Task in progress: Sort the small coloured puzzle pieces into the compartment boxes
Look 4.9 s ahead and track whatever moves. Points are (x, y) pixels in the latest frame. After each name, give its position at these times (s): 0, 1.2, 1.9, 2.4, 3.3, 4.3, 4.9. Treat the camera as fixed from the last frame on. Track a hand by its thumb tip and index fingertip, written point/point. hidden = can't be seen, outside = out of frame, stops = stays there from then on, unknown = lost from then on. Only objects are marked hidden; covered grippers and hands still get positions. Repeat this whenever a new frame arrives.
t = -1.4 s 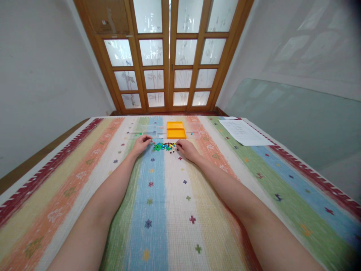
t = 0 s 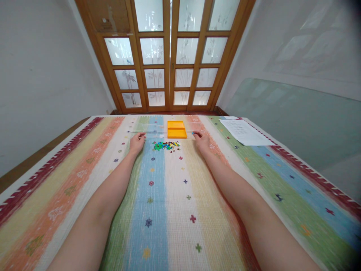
small green puzzle piece: hidden (156, 146) (157, 143) (141, 134) hidden hidden hidden
small dark puzzle piece: hidden hidden hidden hidden hidden (155, 144) (145, 133)
left hand: (144, 137)/(145, 134) (156, 150)/(159, 149) (158, 145)/(158, 145) (144, 137)/(144, 135) (139, 134)/(135, 129) (156, 147)/(156, 146) (148, 135)/(147, 136)
right hand: (195, 135)/(193, 133) (187, 139)/(183, 139) (185, 140)/(182, 140) (185, 141)/(181, 141) stops

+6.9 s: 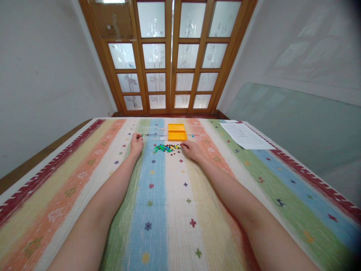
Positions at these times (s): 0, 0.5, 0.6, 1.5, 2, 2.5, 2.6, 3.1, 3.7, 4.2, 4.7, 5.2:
small green puzzle piece: hidden hidden hidden (154, 147) (145, 138) (140, 137) (141, 137) hidden hidden hidden hidden hidden
small blue puzzle piece: hidden hidden hidden hidden hidden hidden hidden (175, 146) (176, 146) (193, 136) (193, 137) hidden
left hand: (142, 138)/(142, 137) (138, 138)/(138, 133) (138, 138)/(137, 132) (155, 150)/(155, 149) (148, 141)/(147, 140) (140, 137)/(141, 135) (140, 136)/(140, 135) (140, 135)/(137, 131) (150, 142)/(153, 140) (150, 142)/(154, 141) stops
right hand: (183, 146)/(180, 146) (183, 146)/(180, 147) (183, 146)/(180, 147) (183, 146)/(180, 147) (183, 146)/(180, 147) (181, 148)/(178, 147) (179, 149)/(176, 148) (177, 150)/(175, 148) (177, 151)/(176, 152) (194, 138)/(193, 138) (195, 139)/(193, 134) (169, 154)/(165, 150)

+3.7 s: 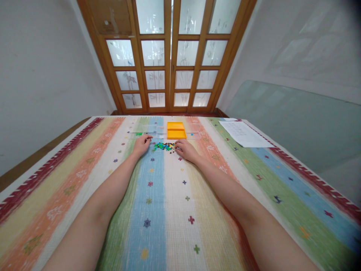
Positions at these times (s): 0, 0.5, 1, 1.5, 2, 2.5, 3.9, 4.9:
small blue puzzle piece: (175, 145) (192, 134) (192, 135) hidden hidden hidden hidden hidden
small blue puzzle piece: hidden hidden hidden hidden hidden hidden (163, 141) (195, 133)
left hand: (149, 140)/(153, 138) (150, 140)/(153, 139) (150, 141)/(154, 140) (151, 141)/(154, 141) (151, 141)/(155, 141) (152, 142)/(155, 142) (150, 142)/(153, 142) (154, 146)/(156, 145)
right hand: (176, 149)/(175, 150) (193, 136)/(192, 136) (194, 137)/(192, 132) (168, 152)/(164, 148) (159, 150)/(158, 145) (166, 149)/(165, 148) (164, 142)/(163, 142) (197, 134)/(196, 132)

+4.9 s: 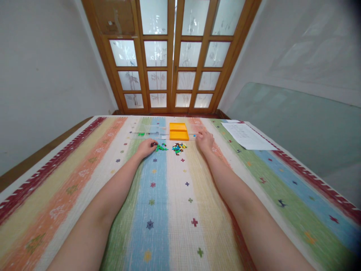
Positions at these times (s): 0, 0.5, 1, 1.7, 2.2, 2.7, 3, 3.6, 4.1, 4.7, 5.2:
small dark puzzle piece: hidden (158, 145) (152, 140) (133, 135) (131, 134) hidden hidden hidden hidden hidden hidden
small dark puzzle piece: hidden hidden hidden hidden hidden hidden hidden (162, 147) (150, 137) hidden hidden
left hand: (156, 147)/(158, 145) (158, 147)/(159, 147) (152, 142)/(153, 142) (133, 135)/(133, 134) (132, 135)/(132, 135) (157, 144)/(158, 145) (161, 150)/(161, 150) (162, 148)/(163, 148) (151, 139)/(151, 137) (149, 138)/(150, 134) (160, 148)/(161, 149)
right hand: (199, 136)/(198, 133) (188, 139)/(186, 137) (187, 140)/(185, 139) (186, 141)/(184, 141) (186, 141)/(184, 141) (185, 141)/(184, 142) stops

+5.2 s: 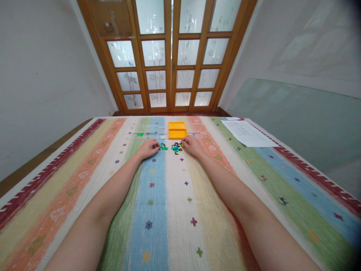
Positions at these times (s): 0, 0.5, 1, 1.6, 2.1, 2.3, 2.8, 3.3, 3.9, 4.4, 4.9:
small dark puzzle piece: hidden hidden hidden hidden (161, 146) (161, 144) (150, 136) (146, 135) hidden hidden hidden
left hand: (159, 148)/(160, 149) (159, 149)/(161, 150) (160, 149)/(162, 150) (161, 149)/(162, 150) (161, 149)/(162, 150) (160, 146)/(161, 146) (151, 138)/(151, 137) (146, 138)/(147, 136) (146, 144)/(147, 144) (146, 139)/(146, 139) (148, 133)/(149, 131)

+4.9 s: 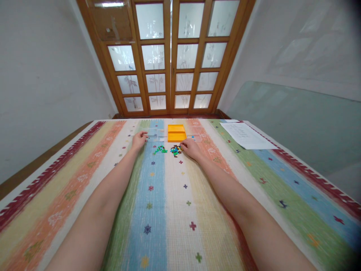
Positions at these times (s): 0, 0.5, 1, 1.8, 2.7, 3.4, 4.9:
small dark puzzle piece: hidden hidden (160, 146) (159, 140) (150, 136) hidden hidden
left hand: (147, 136)/(148, 134) (160, 145)/(161, 144) (159, 147)/(161, 147) (159, 143)/(160, 144) (149, 138)/(149, 134) (158, 151)/(159, 150) (158, 148)/(159, 148)

